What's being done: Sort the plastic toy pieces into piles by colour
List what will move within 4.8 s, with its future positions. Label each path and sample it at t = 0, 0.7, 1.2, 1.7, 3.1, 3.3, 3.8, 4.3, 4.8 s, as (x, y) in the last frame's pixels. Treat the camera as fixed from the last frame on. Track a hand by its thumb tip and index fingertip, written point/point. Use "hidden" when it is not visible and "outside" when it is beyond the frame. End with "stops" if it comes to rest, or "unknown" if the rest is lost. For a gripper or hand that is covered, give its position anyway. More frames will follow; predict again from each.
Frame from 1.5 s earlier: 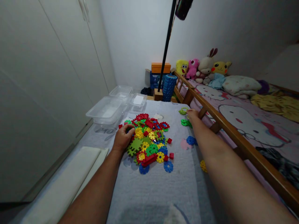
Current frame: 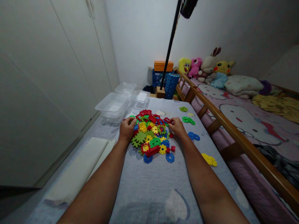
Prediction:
red square frame piece: (166, 120) (166, 109) (165, 110) (162, 107) stops
small red cube: (171, 136) (171, 136) (171, 136) (171, 136) (171, 130) (171, 116) (171, 109) (166, 111) (166, 112)
right hand: (170, 125)/(168, 124) (169, 110)/(169, 110) (170, 114)/(167, 112) (166, 114)/(164, 110) (171, 132)/(169, 130) (170, 119)/(168, 117) (169, 111)/(169, 109) (169, 112)/(168, 109) (167, 115)/(163, 113)

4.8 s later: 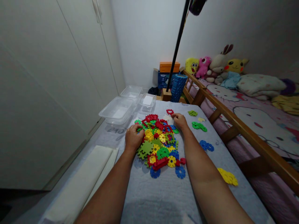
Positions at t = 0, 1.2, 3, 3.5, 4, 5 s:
small red cube: (173, 116) (178, 113) (177, 109) stops
red square frame piece: (163, 123) (163, 123) (168, 116) (171, 114) (174, 112) hidden
red toothed piece: hidden (159, 125) (159, 125) (159, 125) (159, 125) (171, 110)
right hand: (175, 120)/(171, 118) (178, 115)/(178, 113) (171, 116)/(173, 115) unknown

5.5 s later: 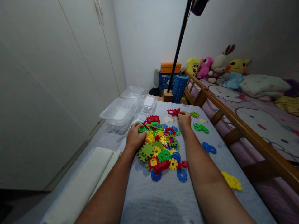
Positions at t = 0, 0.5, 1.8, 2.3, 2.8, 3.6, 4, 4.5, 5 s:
red gear: (155, 119) (155, 119) (177, 111) stops
short red peg: hidden hidden (160, 120) (160, 120) (160, 120) (177, 112) (177, 112) (180, 113) (180, 113)
left hand: (144, 132)/(144, 127) (144, 131)/(143, 125) (140, 123)/(146, 122) (138, 124)/(142, 126) (139, 126)/(140, 128) (140, 126)/(141, 128) stops
right hand: (179, 115)/(179, 113) (169, 117)/(165, 115) (178, 115)/(177, 112) (178, 117)/(176, 113) (165, 121)/(159, 118) (175, 114)/(177, 114) (176, 114)/(176, 112) (181, 117)/(179, 113) (168, 121)/(165, 118)

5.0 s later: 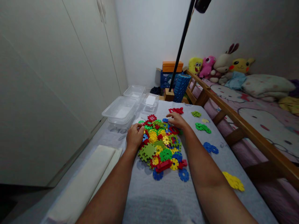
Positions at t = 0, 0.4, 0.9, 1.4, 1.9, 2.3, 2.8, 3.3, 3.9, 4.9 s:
blue snowflake disc: (165, 120) (167, 118) (188, 122) (209, 146) (208, 148) hidden hidden hidden hidden hidden
red square frame piece: (174, 131) (174, 131) (174, 131) (174, 131) (174, 131) (175, 130) (180, 112) (178, 111) stops
blue snowflake disc: (178, 127) (178, 127) (178, 127) (178, 127) (178, 127) (178, 127) (178, 127) (178, 127) (178, 127) (186, 127)
right hand: (169, 121)/(166, 118) (171, 118)/(168, 118) (191, 122)/(189, 121) (210, 145)/(210, 144) (192, 136)/(189, 135) (179, 134)/(175, 133) (182, 117)/(180, 114) (181, 114)/(179, 111) (180, 116)/(178, 110) (188, 127)/(189, 126)

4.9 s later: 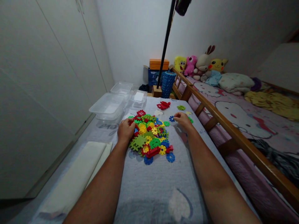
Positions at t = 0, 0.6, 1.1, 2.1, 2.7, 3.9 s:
blue snowflake disc: (172, 119) (193, 133) (192, 133) stops
green snowflake disc: (166, 124) (166, 124) (166, 124) (184, 118) stops
right hand: (174, 119)/(174, 118) (195, 132)/(195, 131) (179, 127)/(177, 127) (187, 120)/(187, 119) (186, 119)/(184, 119) (153, 119)/(151, 119)

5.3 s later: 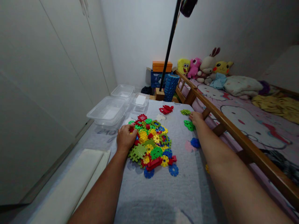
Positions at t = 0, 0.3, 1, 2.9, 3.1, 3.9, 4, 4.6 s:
olive green toothed piece: (156, 123) (156, 123) (157, 123) (187, 115) (185, 113) stops
short red peg: hidden hidden hidden (154, 122) (154, 122) (154, 122) (154, 121) (160, 114)

